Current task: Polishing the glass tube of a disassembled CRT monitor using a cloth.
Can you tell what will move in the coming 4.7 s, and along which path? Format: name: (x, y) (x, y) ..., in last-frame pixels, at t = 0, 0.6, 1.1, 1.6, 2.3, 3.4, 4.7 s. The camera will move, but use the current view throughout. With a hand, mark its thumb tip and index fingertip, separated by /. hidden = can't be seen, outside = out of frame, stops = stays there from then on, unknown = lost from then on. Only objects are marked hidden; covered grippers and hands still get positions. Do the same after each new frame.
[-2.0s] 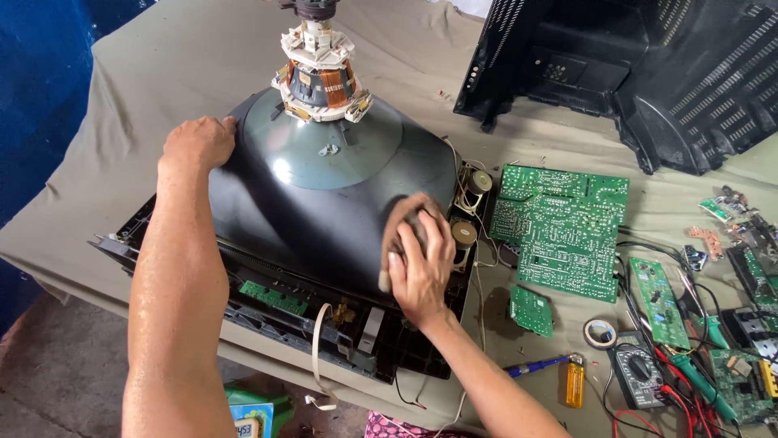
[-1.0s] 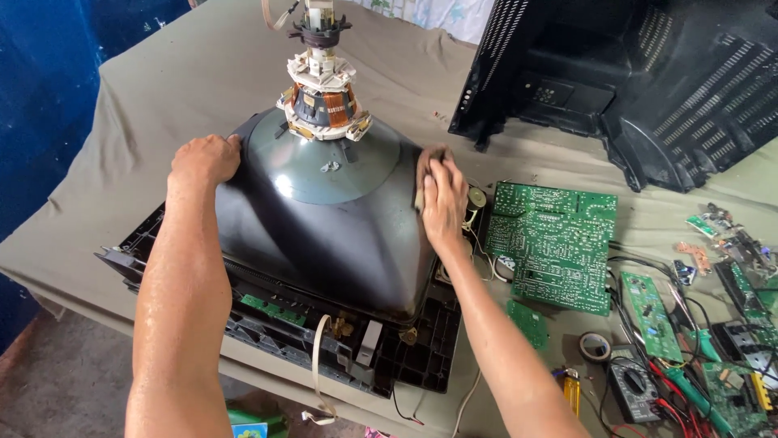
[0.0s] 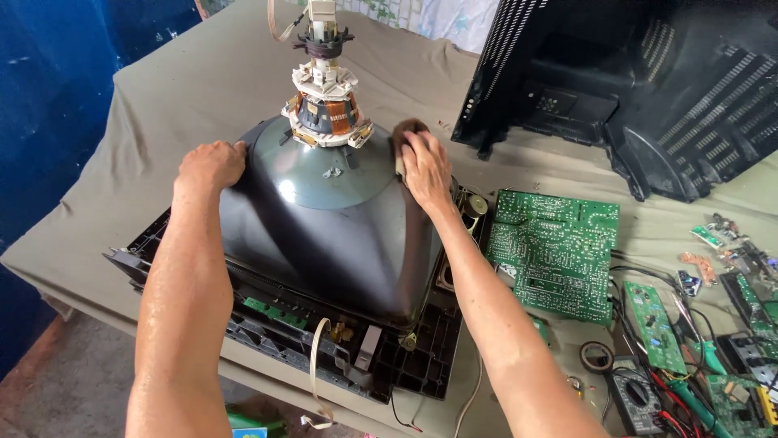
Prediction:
brown polishing cloth: (407, 140) (393, 246) (411, 143) (389, 237) (429, 208) (397, 223) (288, 203)
left hand: (242, 144)/(222, 160) (243, 142)/(223, 159) (243, 142)/(223, 158) (246, 143)/(226, 160) (247, 145)/(227, 158) (246, 144)/(227, 161) (267, 151)/(254, 159)
right hand: (398, 151)/(401, 135) (377, 268)/(384, 239) (403, 151)/(404, 134) (372, 260)/(378, 232) (422, 222)/(426, 201) (385, 246)/(385, 222) (247, 226)/(250, 192)

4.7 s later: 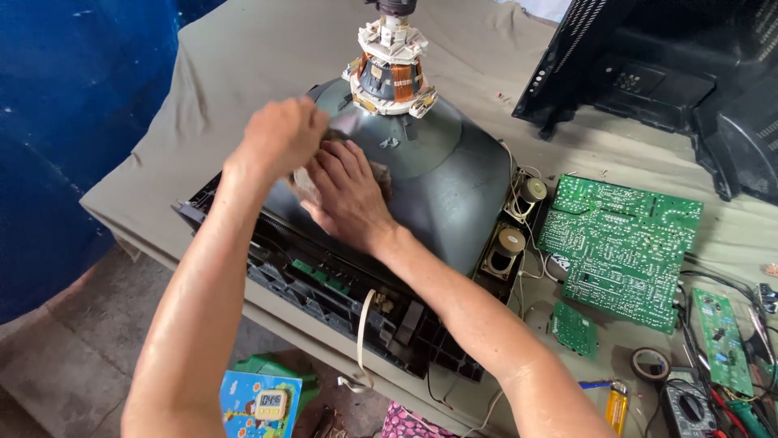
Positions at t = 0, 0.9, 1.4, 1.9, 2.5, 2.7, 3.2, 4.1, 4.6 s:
brown polishing cloth: (340, 174) (299, 132) (309, 106) (285, 159) (334, 164) (295, 139) (351, 160) (300, 140) (367, 163)
left hand: (323, 118)/(308, 126) (295, 136)/(282, 107) (297, 111)/(293, 93) (273, 154)/(265, 145) (319, 196)/(304, 144) (283, 152)/(273, 126) (327, 176)/(323, 133) (291, 148)/(276, 130) (343, 168)/(348, 125)
right hand: (299, 195)/(304, 160) (443, 143)/(465, 114) (429, 144)/(448, 114) (431, 146)/(441, 120) stops

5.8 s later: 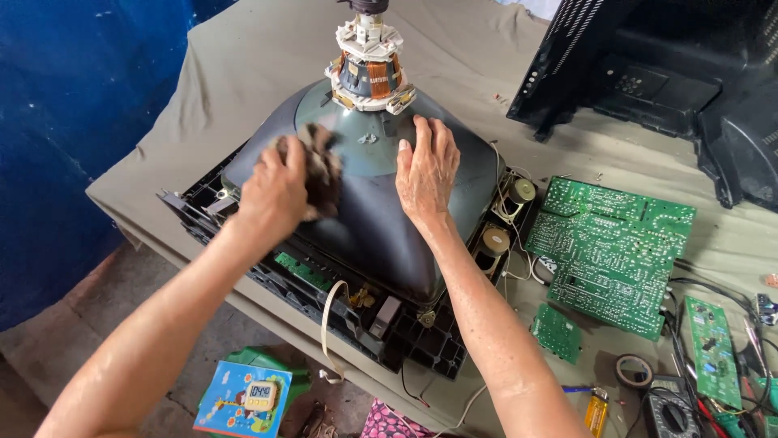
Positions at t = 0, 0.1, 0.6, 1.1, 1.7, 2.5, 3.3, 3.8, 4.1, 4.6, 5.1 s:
brown polishing cloth: (315, 170) (327, 182) (333, 158) (328, 159) (338, 182) (331, 178) (278, 157) (357, 223) (356, 198) (404, 186) (412, 189)
left hand: (303, 206)/(285, 144) (310, 207)/(315, 148) (307, 176)/(332, 127) (298, 181)/(330, 134) (335, 212)/(330, 148) (315, 200)/(301, 151) (266, 161)/(251, 145) (341, 233)/(332, 198) (340, 182)/(329, 164) (407, 185)/(392, 165) (389, 210)/(399, 181)
right hand: (405, 144)/(416, 119) (404, 144)/(416, 119) (404, 143)/(414, 118) (403, 143)/(413, 118) (404, 144)/(414, 119) (404, 143)/(414, 118) (403, 142)/(413, 117) (402, 143)/(412, 118) (407, 139)/(413, 116) (376, 217)/(397, 174) (405, 215)/(412, 183)

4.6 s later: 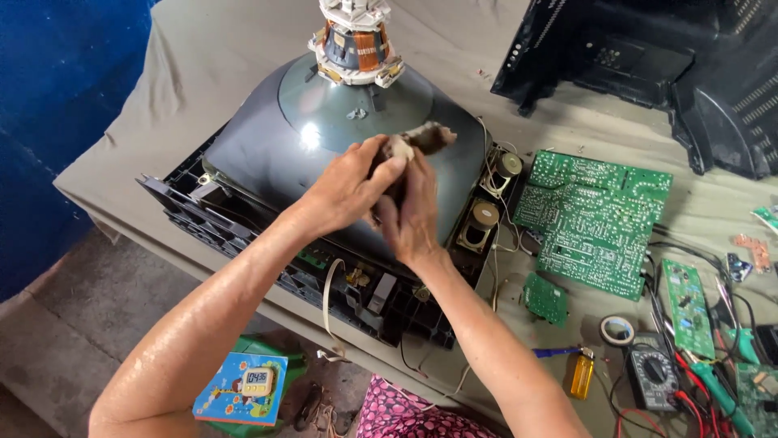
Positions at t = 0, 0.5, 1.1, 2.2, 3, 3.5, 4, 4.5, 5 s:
brown polishing cloth: (404, 161) (410, 164) (405, 135) (374, 165) (351, 173) (343, 164) (428, 126) (414, 83) (420, 192)
left hand: (408, 158)/(389, 140) (386, 187)/(395, 157) (296, 99)/(274, 94) (286, 82)/(276, 97) (289, 86)/(275, 96) (281, 82)/(272, 95) (286, 88)/(272, 99) stops
right hand: (377, 192)/(396, 148) (405, 191)/(412, 157) (396, 149)/(401, 122) (342, 196)/(355, 152) (331, 192)/(312, 184) (325, 199)/(309, 168) (443, 132)/(435, 102) (410, 85)/(416, 66) (407, 220)/(425, 184)

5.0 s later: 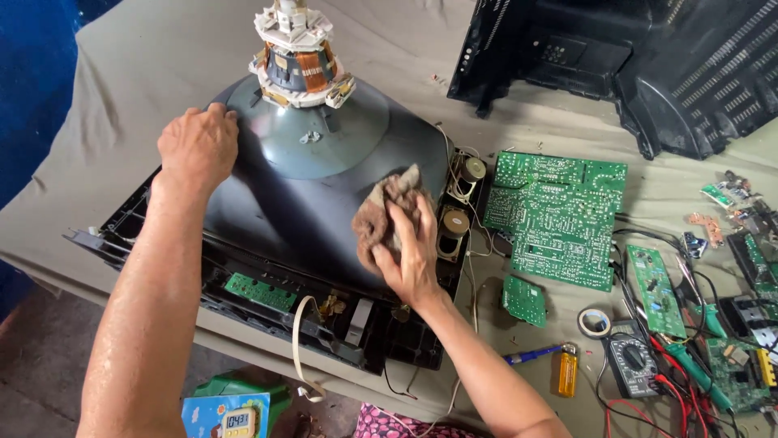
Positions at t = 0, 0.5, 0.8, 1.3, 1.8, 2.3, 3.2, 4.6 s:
brown polishing cloth: (385, 215) (386, 97) (401, 149) (369, 102) (417, 145) (364, 177) (323, 206) (276, 164)
left hand: (231, 114)/(219, 127) (237, 113)/(214, 124) (234, 112)/(211, 124) (235, 115)/(212, 130) (238, 113)/(216, 127) (239, 111)/(219, 126) (229, 124)/(214, 131) (266, 171)/(269, 118)
right hand: (374, 246)/(389, 206) (383, 100)/(383, 88) (406, 157)/(412, 132) (359, 115)/(363, 91) (416, 150)/(428, 129) (342, 210)/(352, 178) (301, 244)/(275, 219) (341, 193)/(348, 159)

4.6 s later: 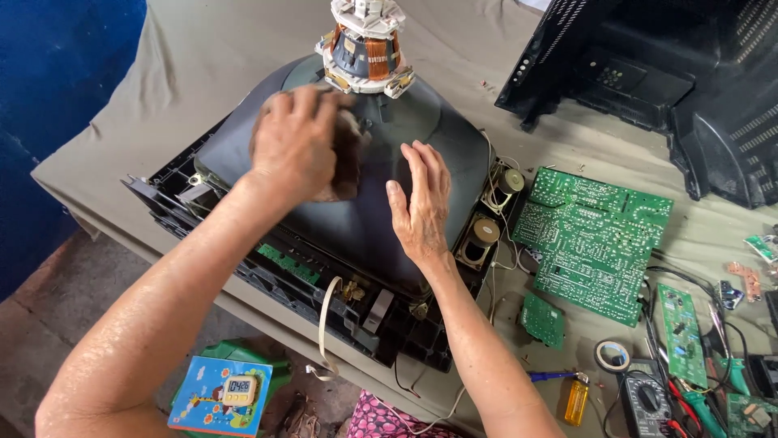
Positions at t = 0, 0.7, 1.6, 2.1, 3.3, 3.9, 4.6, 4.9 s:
brown polishing cloth: (331, 144) (299, 144) (263, 144) (259, 154) (313, 156) (358, 188) (314, 137) (379, 175)
left hand: (321, 149)/(333, 98) (292, 142)/(284, 106) (247, 120)/(257, 112) (254, 140)/(243, 110) (295, 154)/(312, 121) (347, 174)/(348, 146) (347, 188)/(325, 124) (379, 236)/(403, 163)
right hand: (390, 181)/(402, 149) (390, 181)/(401, 150) (391, 179)/(398, 153) (390, 181)/(398, 151) (391, 180)/(399, 152) (394, 179)/(402, 151) (406, 178)/(406, 153) (413, 180)/(410, 159)

